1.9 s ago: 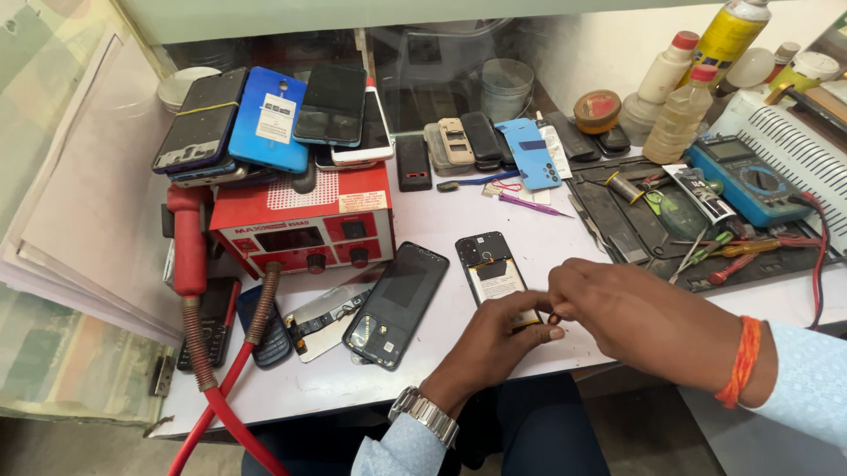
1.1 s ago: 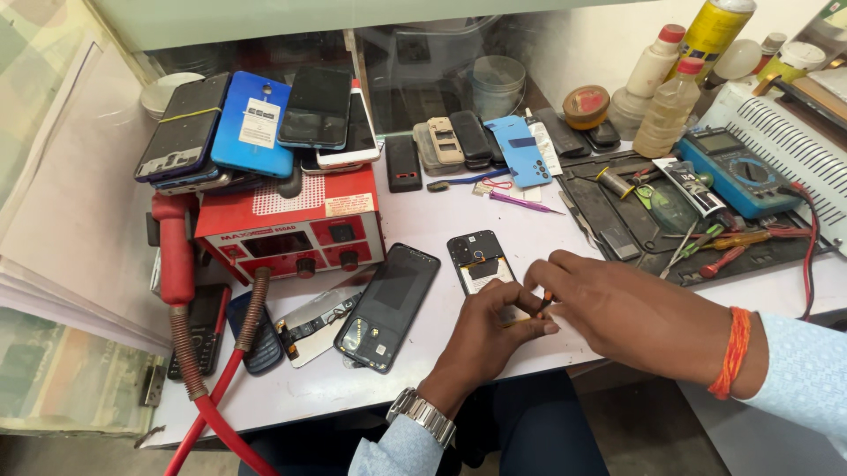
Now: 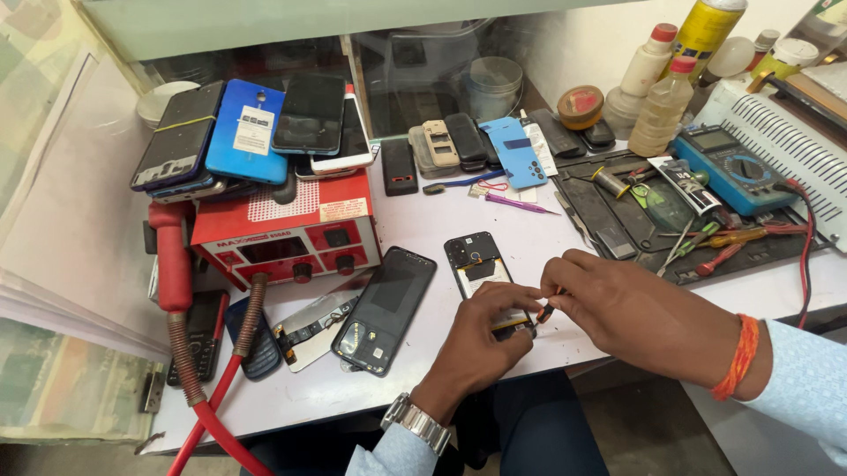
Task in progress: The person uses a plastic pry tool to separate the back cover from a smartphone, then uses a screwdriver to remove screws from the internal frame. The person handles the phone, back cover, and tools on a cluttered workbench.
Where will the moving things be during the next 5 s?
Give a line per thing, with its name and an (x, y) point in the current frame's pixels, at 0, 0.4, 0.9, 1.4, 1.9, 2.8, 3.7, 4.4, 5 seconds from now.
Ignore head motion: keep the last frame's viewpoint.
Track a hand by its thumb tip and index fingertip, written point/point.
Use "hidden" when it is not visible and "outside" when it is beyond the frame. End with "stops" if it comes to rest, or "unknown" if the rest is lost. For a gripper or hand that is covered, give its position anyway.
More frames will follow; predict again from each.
orange and black screwdriver: (548, 309) (596, 286) (607, 285) (562, 308) (563, 302) (582, 248) (571, 313) (569, 295) (559, 295)
left hand: (526, 336)/(537, 309) (519, 339)/(535, 319) (521, 328)/(538, 306) (505, 318)/(532, 297) (495, 312)/(517, 289) (491, 314)/(516, 287) (503, 314)/(521, 299) (503, 313)/(523, 302) (497, 317)/(521, 307)
right hand: (551, 307)/(552, 289) (604, 274)/(611, 273) (612, 305)/(626, 305) (538, 343)/(548, 337) (547, 344)/(546, 329) (570, 277)/(570, 273) (587, 326)/(564, 312) (564, 301)/(572, 261) (552, 304)/(558, 265)

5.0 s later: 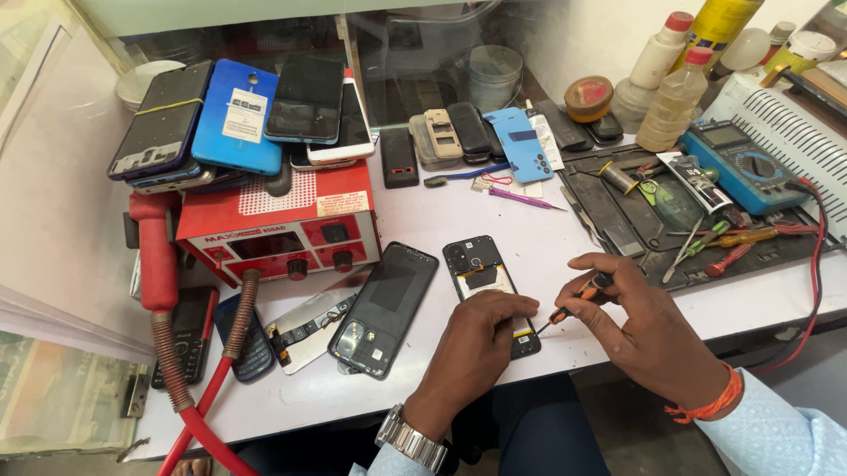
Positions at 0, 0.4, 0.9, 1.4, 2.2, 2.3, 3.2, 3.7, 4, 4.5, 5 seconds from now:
orange and black screwdriver: (576, 300) (564, 303) (568, 310) (603, 309) (604, 299) (604, 301) (599, 297) (535, 204) stops
left hand: (508, 322)/(533, 312) (510, 320)/(534, 312) (512, 320)/(534, 310) (491, 300)/(514, 290) (435, 295)/(451, 302) (433, 295)/(450, 303) (440, 296)/(456, 299) (502, 298)/(464, 246) (500, 297)/(465, 251) (502, 295)/(467, 259) (503, 300)/(485, 289)
right hand: (568, 310)/(574, 268) (562, 310)/(562, 268) (567, 317)/(563, 281) (602, 310)/(608, 278) (619, 286)/(624, 262) (619, 286)/(623, 262) (612, 284)/(616, 259) (533, 198)/(544, 170) (532, 199)/(542, 170) (528, 197)/(538, 169) (533, 197)/(554, 159)

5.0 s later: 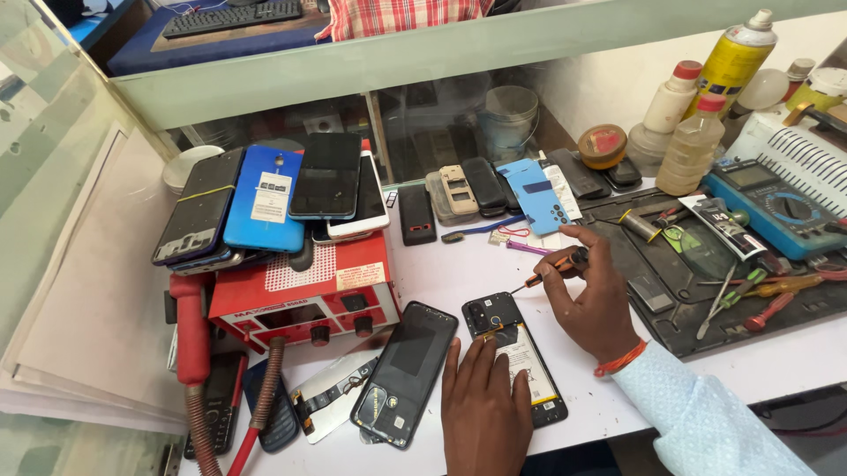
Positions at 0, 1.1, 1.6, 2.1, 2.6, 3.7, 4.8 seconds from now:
orange and black screwdriver: (548, 271) (599, 254) (604, 256) (576, 210) hidden (594, 244) (594, 244)
purple screwdriver: (531, 249) (531, 249) (531, 249) (531, 249) (535, 215) (588, 358) (577, 361)
left hand: (521, 373)/(503, 360) (523, 375)/(505, 360) (521, 375)/(503, 360) (521, 374)/(502, 361) (520, 375)/(503, 361) (539, 392)/(530, 374) (577, 387)/(588, 375)
right hand: (545, 267)/(564, 231) (583, 248)/(596, 219) (601, 275)/(604, 244) (576, 222)/(578, 195) (545, 235)/(546, 228) (573, 384)/(567, 378) (598, 392)/(604, 367)

